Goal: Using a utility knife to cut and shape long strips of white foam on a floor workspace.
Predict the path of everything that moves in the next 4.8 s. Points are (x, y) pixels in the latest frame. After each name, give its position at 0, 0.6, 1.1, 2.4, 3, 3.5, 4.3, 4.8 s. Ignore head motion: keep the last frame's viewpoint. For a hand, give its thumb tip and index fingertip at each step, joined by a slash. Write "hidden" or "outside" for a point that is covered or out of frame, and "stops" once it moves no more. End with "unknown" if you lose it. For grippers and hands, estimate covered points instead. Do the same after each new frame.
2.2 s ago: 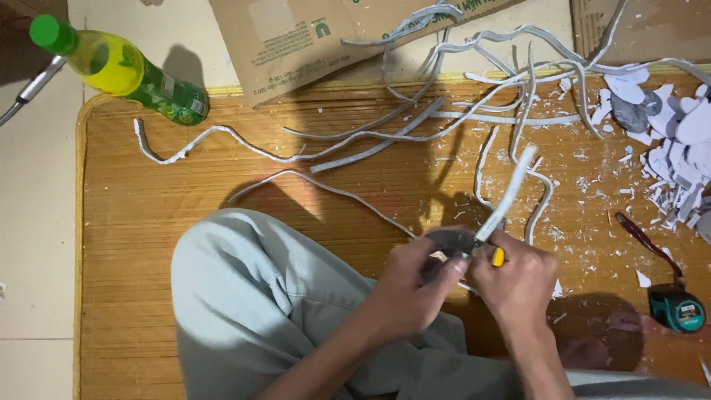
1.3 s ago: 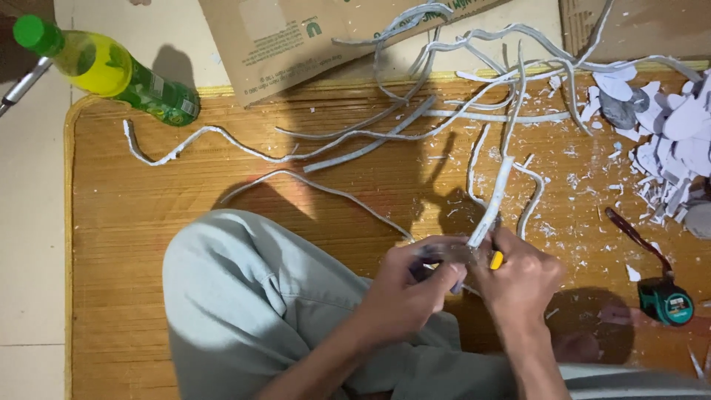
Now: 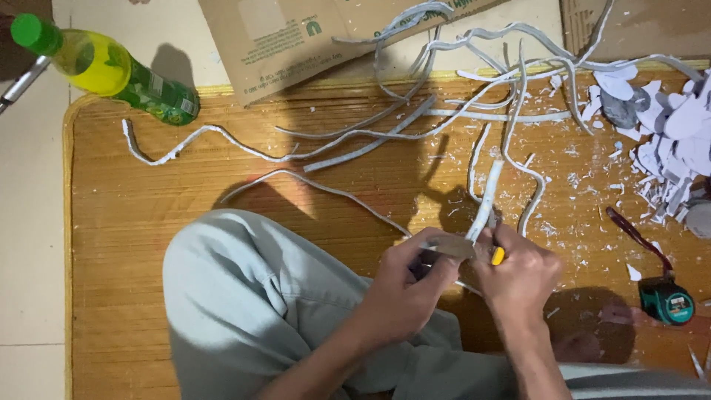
yellow-handled knife: (471, 250) (546, 217) (611, 231) (459, 250) (542, 230) (538, 211) (547, 222) (589, 212)
short white foam strip: (478, 226) (452, 251) (499, 249) (467, 218) (486, 233) (481, 227) (488, 207) (516, 216)
left hand: (454, 266)/(465, 259) (448, 249)/(461, 253) (456, 273)/(480, 261) (446, 264)/(459, 262) (450, 278)/(467, 259) (463, 269)/(478, 250) (466, 275)/(469, 269) (466, 280)/(472, 242)
right hand: (494, 234)/(491, 236) (512, 208)/(489, 224) (577, 206)/(565, 223) (481, 232)/(481, 238) (531, 214)/(532, 246) (494, 220)/(483, 221) (481, 231)/(475, 222) (528, 210)/(524, 208)

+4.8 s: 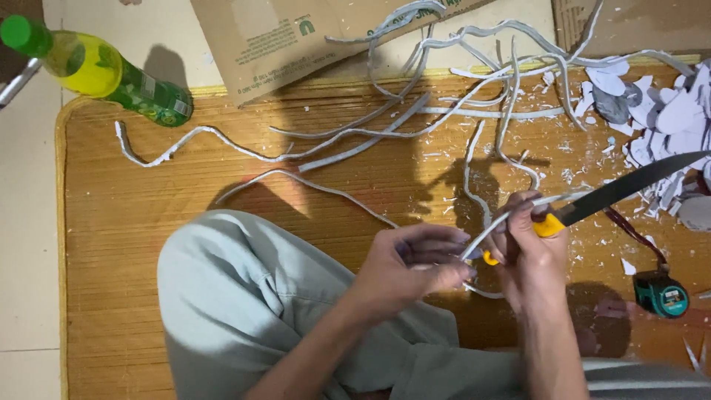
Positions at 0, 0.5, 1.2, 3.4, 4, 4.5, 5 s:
yellow-handled knife: (580, 209) (582, 215) (569, 235) (486, 204) (476, 213) (459, 232) (523, 238)
short white foam strip: (511, 213) (513, 226) (417, 261) outside stops
wavy white foam strip: (469, 193) (469, 193) (469, 193) (469, 193) (469, 193) (493, 206) (536, 212)
left hand: (459, 278)/(465, 240) (462, 281)/(471, 252) (381, 201)/(394, 195) (266, 246)/(270, 247) (305, 211)/(303, 201) (369, 176)/(344, 172) (360, 181)/(355, 164)
right hand: (520, 208)/(516, 206) (528, 218)/(525, 211) (547, 283)/(510, 288) (486, 220)/(480, 215) (493, 233)/(487, 210) (468, 249)/(474, 223) (494, 246)/(491, 239)

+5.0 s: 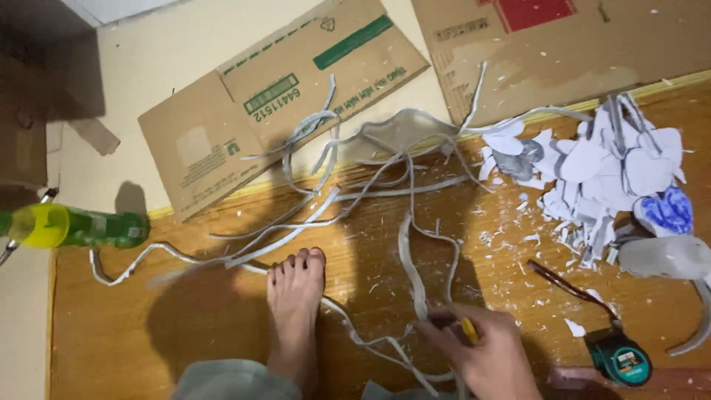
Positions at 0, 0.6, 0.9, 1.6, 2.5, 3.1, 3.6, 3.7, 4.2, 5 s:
yellow-handled knife: (458, 322) (486, 343) (388, 399) (346, 377) (315, 342) (279, 334) (300, 337) (304, 337) (309, 343) (296, 344)
wavy white foam strip: (420, 302) (403, 311) (349, 319) (322, 349) (313, 317) (284, 318) (298, 323) stops
left hand: (315, 269)/(311, 252) (343, 355)/(348, 321) (347, 304)/(360, 310) (309, 347)/(315, 350) (293, 332)/(285, 358) (256, 353)/(275, 336) (269, 341)/(288, 363) (271, 342)/(289, 358) (269, 344)/(282, 358) (277, 355)/(285, 376)
right hand: (423, 335)/(424, 325) (412, 375)/(421, 369) (373, 397)/outside (366, 390)/(365, 388) (338, 362)/(336, 338) (310, 349)/(315, 317) (345, 355)/(341, 314) (346, 354)/(345, 312) (346, 354)/(354, 324) (326, 358)/(338, 328)

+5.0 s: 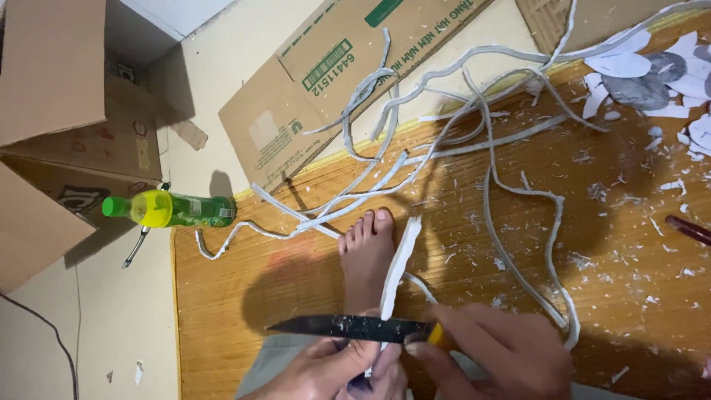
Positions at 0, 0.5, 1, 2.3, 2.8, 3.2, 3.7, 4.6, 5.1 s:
yellow-handled knife: (383, 330) (370, 339) (366, 339) (374, 314) (377, 308) (379, 305) (386, 306) (424, 284) (579, 190)
wavy white foam strip: (388, 306) (390, 318) (402, 324) (397, 303) (400, 302) (402, 297) (405, 299) (381, 302) (391, 325)
left hand: (368, 337)/(379, 358) (381, 352)/(386, 346) (394, 364)/(399, 348) (339, 309)/(386, 302) (348, 297)/(386, 335) (378, 332)/(392, 343) (372, 324)/(388, 341) (368, 322)/(380, 348) (367, 343)/(381, 366)
right hand: (419, 347)/(429, 314) (406, 363)/(416, 344) (408, 365)/(412, 347) (406, 343)/(404, 323) (410, 341)/(408, 320) (412, 340)/(417, 317) (414, 349)/(403, 346) (444, 318)/(453, 321) (581, 238)/(574, 266)

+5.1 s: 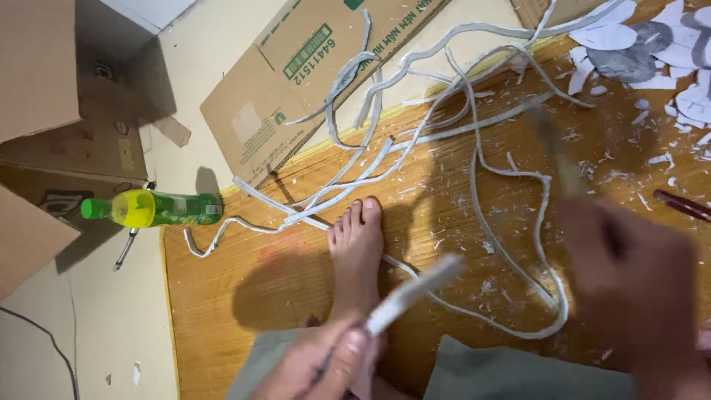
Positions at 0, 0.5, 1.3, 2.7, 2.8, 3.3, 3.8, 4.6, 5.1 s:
yellow-handled knife: (564, 172) (368, 319) (368, 313) (367, 327) (367, 325) (382, 316) (421, 271) (368, 327) (419, 275)
wavy white foam strip: (380, 318) (369, 297) (379, 297) (386, 308) (386, 308) (399, 301) (353, 309) (381, 309) (376, 305)
left hand: (356, 337)/(372, 359) (352, 326)/(367, 321) (355, 336)/(379, 319) (350, 348)/(372, 326) (349, 351)/(368, 327) (370, 376)/(379, 336) (351, 345)/(343, 332) (337, 344)/(364, 357) (350, 330)/(363, 351)
right hand: (567, 221)/(562, 249) (391, 341)/(419, 342) (393, 333)/(424, 334) (395, 342)/(419, 330) (396, 341)/(418, 326) (408, 325)/(430, 306) (449, 297)/(449, 289) (393, 347)/(421, 343) (436, 298)/(446, 300)

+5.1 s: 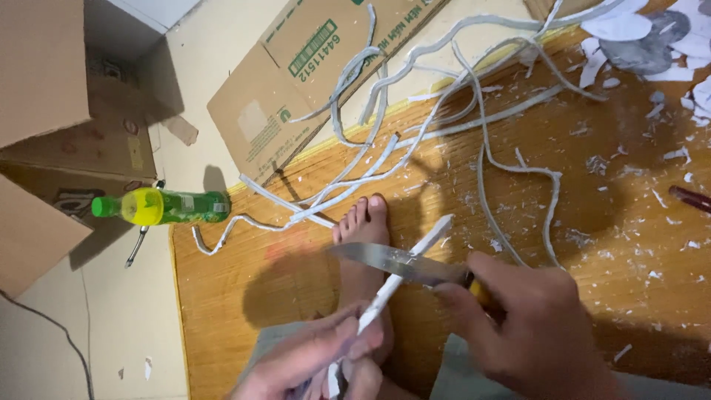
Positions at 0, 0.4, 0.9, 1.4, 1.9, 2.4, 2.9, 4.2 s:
yellow-handled knife: (424, 270) (394, 292) (377, 302) (360, 312) (387, 289) (449, 282) (351, 341) (344, 347)
wavy white foam strip: (380, 300) (377, 306) (368, 314) (373, 288) (383, 306) (361, 303) (380, 312) (380, 330)
left hand: (354, 325)/(367, 346) (339, 338)/(373, 319) (342, 347)/(358, 325) (353, 341)/(376, 321) (361, 346)/(384, 341) (344, 325)/(358, 326) (362, 351)/(376, 339) (363, 363)/(373, 350)
right hand: (441, 294)/(452, 296) (419, 317)/(442, 319) (495, 269)/(504, 263) (388, 338)/(419, 335) (414, 315)/(438, 314) (468, 304)/(472, 299) (390, 358)/(412, 352) (389, 366)/(382, 350)

